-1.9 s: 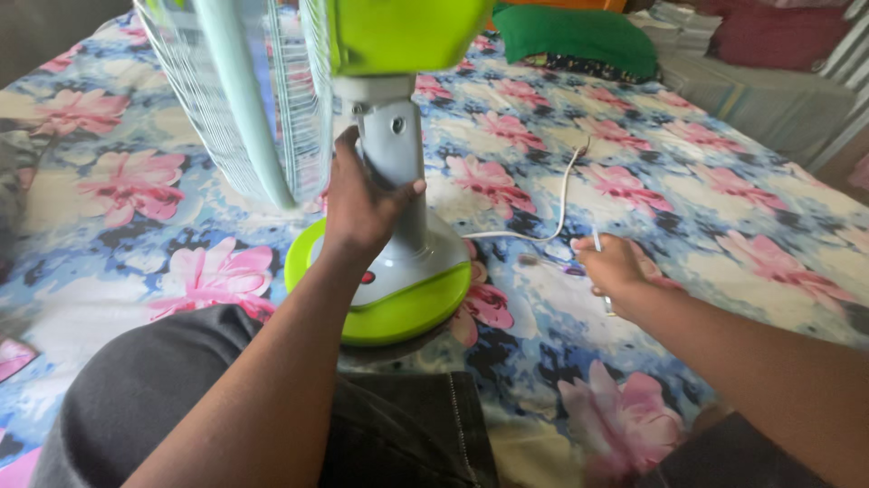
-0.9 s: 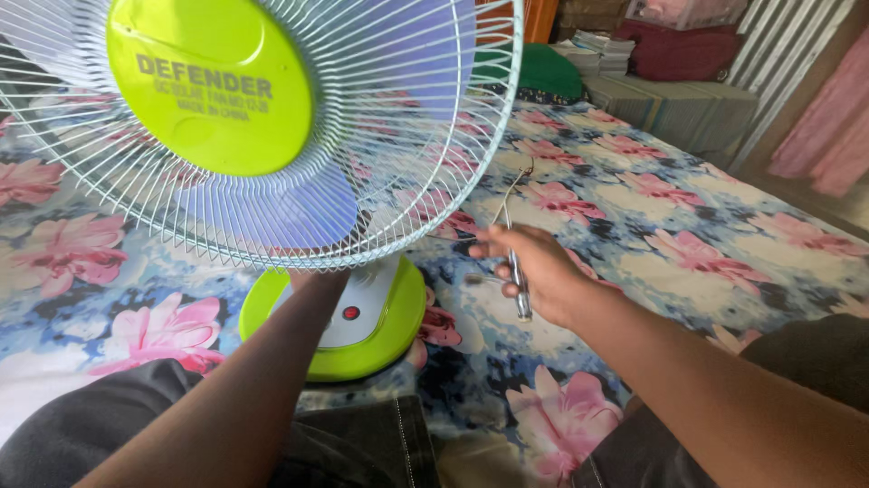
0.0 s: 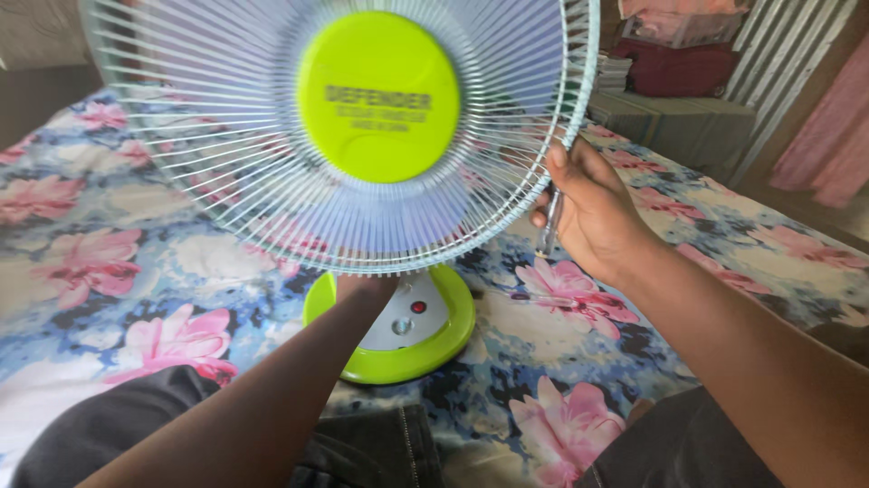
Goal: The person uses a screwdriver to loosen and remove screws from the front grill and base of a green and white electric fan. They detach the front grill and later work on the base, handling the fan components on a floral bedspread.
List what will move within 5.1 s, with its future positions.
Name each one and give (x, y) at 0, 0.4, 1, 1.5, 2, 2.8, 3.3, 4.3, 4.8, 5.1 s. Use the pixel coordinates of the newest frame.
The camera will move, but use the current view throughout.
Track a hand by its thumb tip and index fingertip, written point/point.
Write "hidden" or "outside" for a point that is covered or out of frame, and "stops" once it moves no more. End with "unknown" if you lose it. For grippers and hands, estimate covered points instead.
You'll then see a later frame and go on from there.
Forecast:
green and white electric fan: (380, 136) (414, 142) (399, 142) (396, 146) (395, 151) (390, 150) (391, 156) stops
slim screwdriver: (553, 217) (561, 200) (560, 201) (561, 201) (633, 112) outside outside outside outside outside
left hand: (394, 269)/(379, 246) (111, 131)/(184, 135) (126, 24)/(216, 83) (123, 20)/(179, 62) (122, 28)/(214, 67) outside outside outside outside outside
right hand: (559, 152)/(549, 158) (562, 145)/(556, 156) (558, 144)/(551, 151) (560, 134)/(545, 149) (646, 89)/(641, 62) outside outside outside outside outside

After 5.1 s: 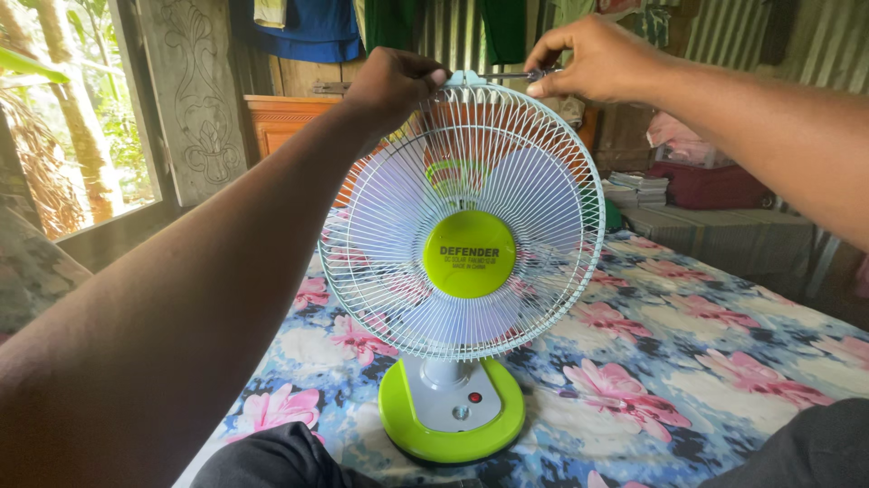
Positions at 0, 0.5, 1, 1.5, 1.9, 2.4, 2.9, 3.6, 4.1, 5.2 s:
slim screwdriver: (535, 75) (533, 75) (539, 74) (532, 69) (532, 79) (533, 77) (538, 82) (614, 270) (611, 272) (542, 68)
left hand: (445, 77)/(448, 73) (444, 74)/(447, 72) (443, 76)/(446, 71) (443, 77)/(445, 71) (444, 75)/(444, 73) (443, 73)/(445, 69) (439, 77)/(435, 70) (334, 222)/(371, 236) (338, 214)/(372, 230) (433, 64)/(424, 70)
right hand: (532, 95)/(534, 72) (539, 81)/(535, 79) (542, 69)/(544, 86) (542, 80)/(539, 74) (541, 83)/(539, 79) (541, 83)/(538, 82) (538, 100)/(549, 75) (614, 231)/(596, 255) (614, 223)/(594, 244) (561, 71)/(558, 83)

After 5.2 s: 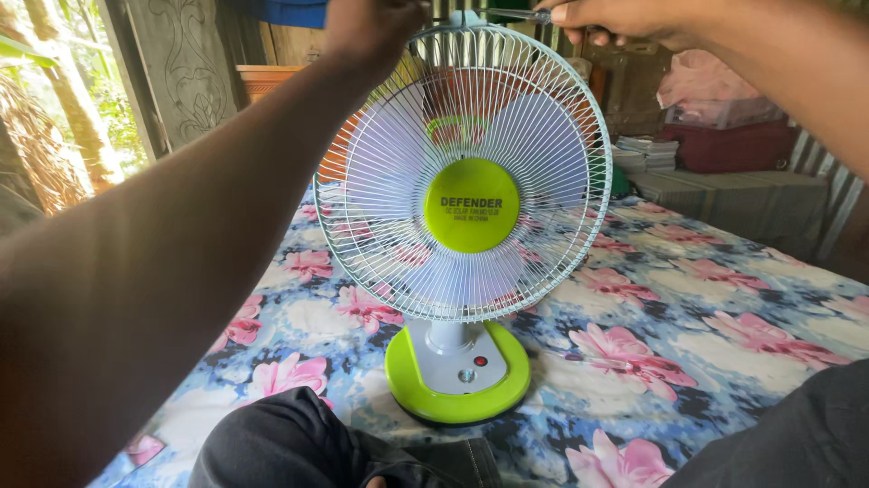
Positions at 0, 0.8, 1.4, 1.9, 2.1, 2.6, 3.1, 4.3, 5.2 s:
slim screwdriver: (540, 16) (547, 18) (545, 24) (544, 16) (534, 10) (540, 18) (535, 29) (524, 35) (530, 44)
left hand: (425, 13)/(416, 20) (454, 21)/(451, 14) (452, 20)/(449, 17) (452, 21)/(449, 13) (449, 22)/(448, 16) (451, 27)/(446, 12) (443, 27)/(440, 16) (438, 38)/(436, 32) (440, 44)/(439, 37)
right hand: (560, 19)/(558, 32) (560, 15)/(551, 18) (551, 16)/(564, 36) (553, 9)/(552, 20) (541, 3)/(555, 20) (552, 20)/(553, 27) (543, 23)/(541, 29) (532, 37)/(539, 38) (540, 52)/(543, 52)

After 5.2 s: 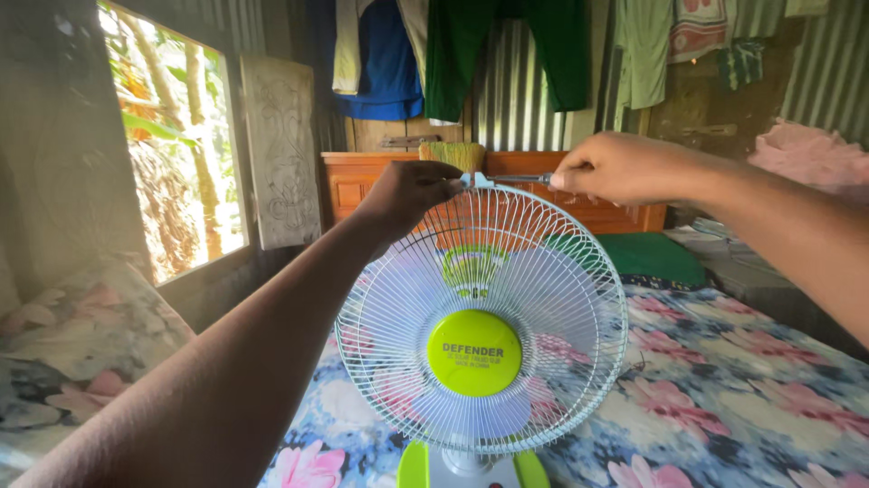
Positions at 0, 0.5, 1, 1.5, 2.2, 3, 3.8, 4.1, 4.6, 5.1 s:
green and white electric fan: (474, 366) (488, 363) (481, 363) (479, 362) (481, 362) (483, 366) (474, 362) (486, 352) (491, 355) (489, 360)
slim screwdriver: (546, 179) (551, 173) (546, 181) (546, 179) (544, 167) (546, 172) (574, 173) (657, 289) (648, 308) (643, 318)
left hand: (457, 187)/(459, 177) (464, 186)/(461, 179) (460, 185)/(460, 177) (458, 183)/(459, 175) (457, 184)/(460, 178) (458, 187)/(460, 177) (429, 180)/(434, 172) (362, 242)/(378, 256) (355, 265)/(390, 279) (348, 257)/(377, 277)
right hand: (555, 187)/(561, 184) (551, 183)/(555, 184) (552, 173)/(579, 202) (545, 172)/(575, 198) (551, 173)/(554, 168) (552, 177)/(563, 171) (568, 200)/(578, 193) (640, 271)/(639, 288) (642, 286)/(629, 303) (635, 283)/(620, 304)

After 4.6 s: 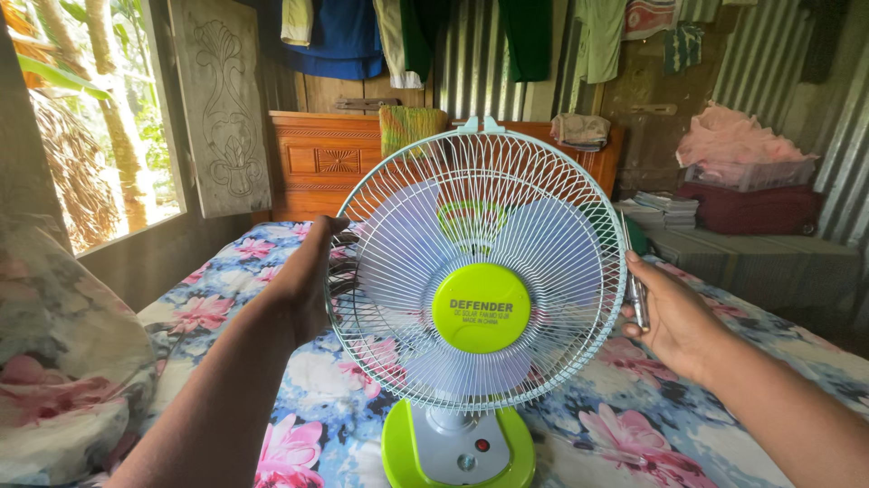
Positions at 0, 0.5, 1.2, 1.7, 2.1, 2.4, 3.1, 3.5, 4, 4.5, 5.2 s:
slim screwdriver: (634, 278) (630, 288) (629, 288) (630, 289) (629, 289) (630, 289) (617, 272) (618, 277) (667, 305) (628, 237) (575, 146)
left hand: (342, 226)/(377, 242) (332, 217)/(359, 241) (329, 226)/(359, 249) (330, 228)/(356, 253) (329, 230)/(355, 254) (328, 231)/(356, 254) (346, 240)/(359, 257) (339, 243)/(334, 259) (325, 284)/(289, 300) (247, 294)/(228, 309) (474, 113)/(471, 108)
right hand: (630, 256)/(616, 273) (625, 253)/(608, 274) (621, 249)/(606, 275) (621, 248)/(604, 274) (622, 245)/(603, 274) (622, 246)/(604, 277) (613, 247)/(598, 267) (613, 256)/(601, 275) (639, 305)/(637, 313) (767, 219)/(747, 220) (588, 155)/(583, 141)

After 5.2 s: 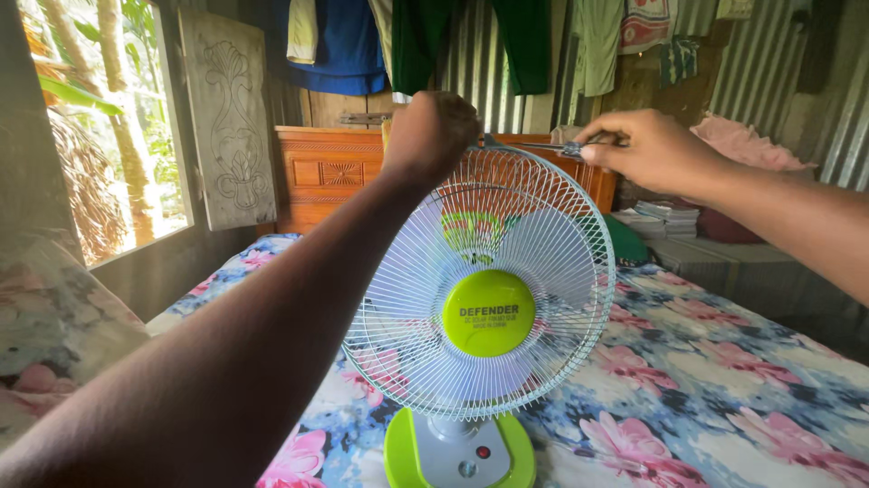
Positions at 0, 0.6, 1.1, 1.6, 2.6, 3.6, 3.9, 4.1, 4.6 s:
slim screwdriver: (570, 148) (552, 136) (552, 140) (546, 140) (550, 142) (551, 142) (554, 146) (548, 138) (540, 140)
left hand: (476, 118)/(473, 113) (469, 133)/(456, 140) (458, 137)/(459, 139) stops
right hand: (583, 155)/(578, 143) (562, 147)/(557, 133) (563, 128)/(556, 140) (554, 145)/(548, 147) (564, 122)/(555, 141) (561, 124)/(555, 143) (557, 135)/(555, 151) (559, 136)/(551, 140) (553, 138)/(553, 149)

